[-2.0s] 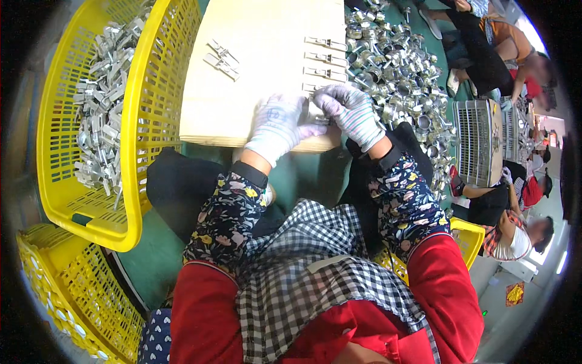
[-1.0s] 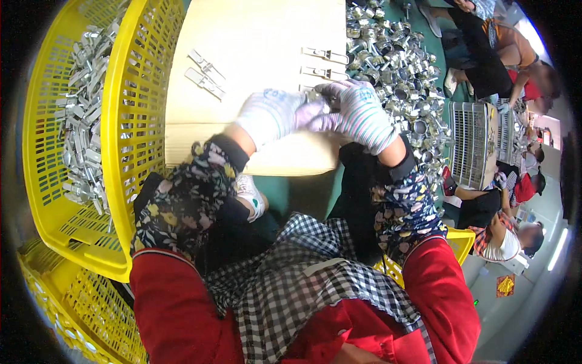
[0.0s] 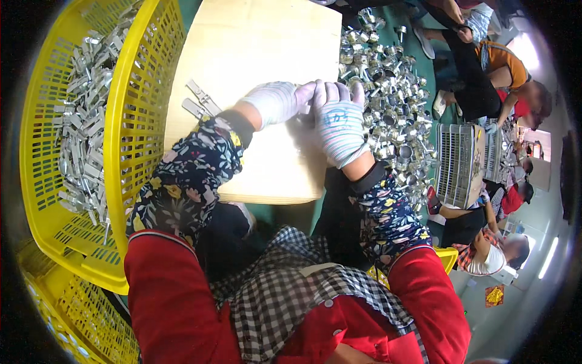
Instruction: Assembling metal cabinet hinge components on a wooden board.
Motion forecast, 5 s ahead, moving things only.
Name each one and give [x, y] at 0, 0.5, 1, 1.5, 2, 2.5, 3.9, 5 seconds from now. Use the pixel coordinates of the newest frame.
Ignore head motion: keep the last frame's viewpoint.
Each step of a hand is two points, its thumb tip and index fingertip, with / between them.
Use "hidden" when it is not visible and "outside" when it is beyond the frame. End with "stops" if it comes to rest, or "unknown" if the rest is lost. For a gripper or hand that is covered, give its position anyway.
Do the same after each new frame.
round metal cup with stem: [310, 111] [312, 100] [318, 94] [307, 73] hidden hidden hidden [293, 116]
left hand: [304, 101]/[305, 93] [302, 61]/[277, 89] [315, 73]/[300, 81] [307, 48]/[295, 58] [303, 53]/[297, 52] [286, 86]/[285, 77] [296, 80]/[286, 83] [288, 97]/[284, 94]
right hand: [304, 114]/[323, 84] [311, 120]/[322, 90] [314, 99]/[323, 64] [310, 76]/[320, 53] [308, 77]/[315, 47] [303, 99]/[302, 85] [300, 107]/[311, 79] [303, 130]/[309, 109]

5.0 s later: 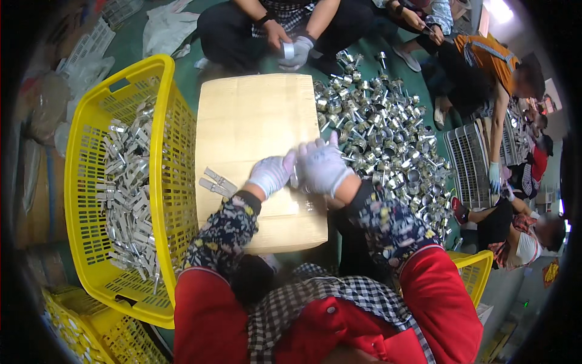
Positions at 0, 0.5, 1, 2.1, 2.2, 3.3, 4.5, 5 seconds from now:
round metal cup with stem: [296, 177] [294, 149] [293, 122] [291, 203] [291, 208] [282, 257] [318, 310] [320, 305]
left hand: [288, 162]/[286, 159] [290, 119]/[283, 131] [292, 95]/[285, 114] [279, 214]/[274, 196] [278, 222]/[273, 205] [279, 283]/[276, 267] [293, 311]/[322, 261] [302, 330]/[310, 261]
right hand: [304, 189]/[307, 169] [295, 140]/[300, 121] [297, 120]/[302, 95] [322, 166]/[301, 165] [334, 150]/[304, 158] [301, 228]/[316, 192] [313, 329]/[333, 280] [301, 315]/[341, 273]

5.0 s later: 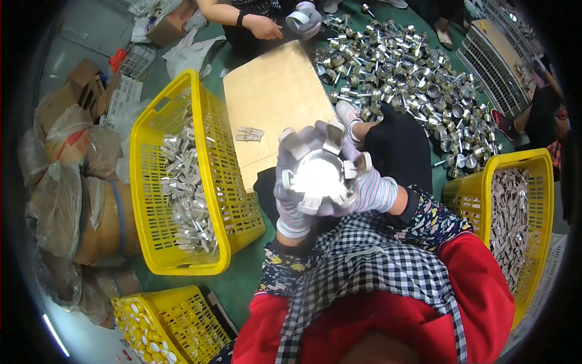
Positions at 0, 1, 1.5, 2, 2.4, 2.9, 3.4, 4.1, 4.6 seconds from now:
round metal cup with stem: [319, 177] [315, 195] [317, 136] [317, 146] [312, 153] [313, 156] [323, 152] [306, 140] [184, 229]
left hand: [294, 194]/[297, 134] [305, 214]/[286, 161] [267, 166]/[288, 118] [282, 180]/[299, 138] [299, 183]/[298, 153] [316, 171]/[320, 151] [338, 169]/[330, 159] [329, 167]/[324, 167] [193, 217]/[202, 213]
right hand: [316, 207]/[318, 130] [313, 233]/[310, 160] [297, 164]/[342, 96] [306, 183]/[311, 117] [307, 182]/[310, 127] [309, 183]/[305, 136] [329, 152]/[316, 135] [310, 129]/[301, 126] [331, 140]/[326, 142]

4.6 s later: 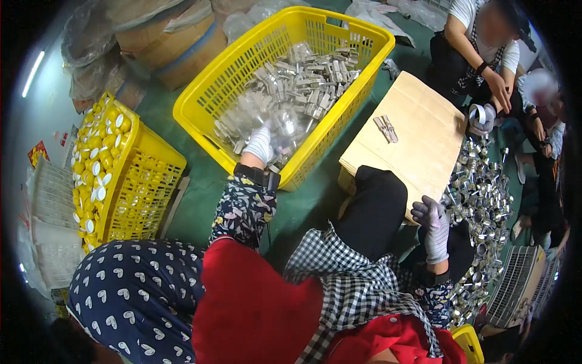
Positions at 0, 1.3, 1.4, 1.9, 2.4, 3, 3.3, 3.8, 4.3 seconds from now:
left hand: [270, 119]/[277, 125] [447, 101]/[439, 115] [448, 99]/[441, 115] [453, 117]/[449, 121] [393, 199]/[392, 206] [393, 183]/[386, 191] [392, 180]/[382, 186] [384, 181]/[376, 187] [388, 187]/[383, 195]
right hand: [434, 205]/[422, 199] [440, 267]/[445, 265] [440, 269]/[444, 268] [440, 271]/[444, 270] [446, 263]/[453, 256] [391, 363]/outside [412, 338]/[425, 346] [402, 323]/[411, 328] [428, 355]/[427, 354]

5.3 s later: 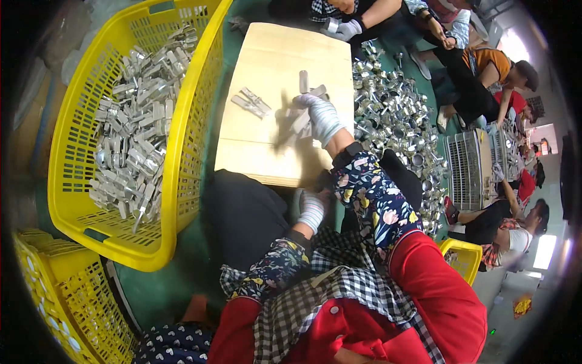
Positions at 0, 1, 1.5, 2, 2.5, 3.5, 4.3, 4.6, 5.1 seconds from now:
handful of metal hinge clips: [304, 111] [266, 108] stops
handful of metal hinge clips: hidden hidden hidden hidden [427, 275] [319, 74] [293, 69] [278, 62] [278, 62]
left hand: [320, 186]/[325, 188] [309, 173]/[308, 178] [282, 160]/[281, 170] [287, 165]/[284, 175] [298, 167]/[295, 176] [330, 191]/[326, 191] [341, 198]/[340, 200] [337, 195]/[337, 196] [331, 197]/[331, 195]
right hand: [298, 93]/[298, 92] [475, 234]/[479, 230] [413, 252]/[416, 255] [383, 255]/[388, 251] [422, 271]/[425, 270] [313, 80]/[312, 70] [300, 61]/[302, 61] [312, 62]/[313, 64] [302, 75]/[305, 69]

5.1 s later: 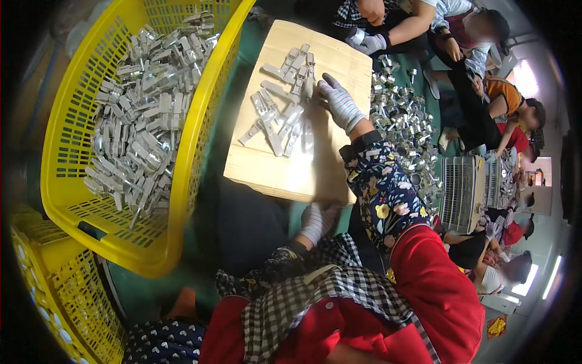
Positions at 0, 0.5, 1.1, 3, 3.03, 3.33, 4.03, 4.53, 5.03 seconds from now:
flat metal hinge clip: hidden hidden [364, 157] [327, 168] [327, 168] [330, 169] hidden hidden [334, 170]
left hand: [329, 205]/[329, 203] [305, 198]/[304, 194] [325, 187]/[324, 194] [324, 191]/[320, 192] [325, 191]/[320, 192] [327, 189]/[325, 192] [324, 195]/[329, 187] [319, 187]/[320, 185] [322, 189]/[319, 191]
right hand: [321, 84]/[323, 77] [299, 134]/[307, 130] [370, 175]/[368, 165] [343, 170]/[348, 169] [343, 171]/[349, 169] [346, 173]/[354, 169] [299, 150]/[300, 141] [312, 153]/[314, 147] [347, 151]/[345, 149]

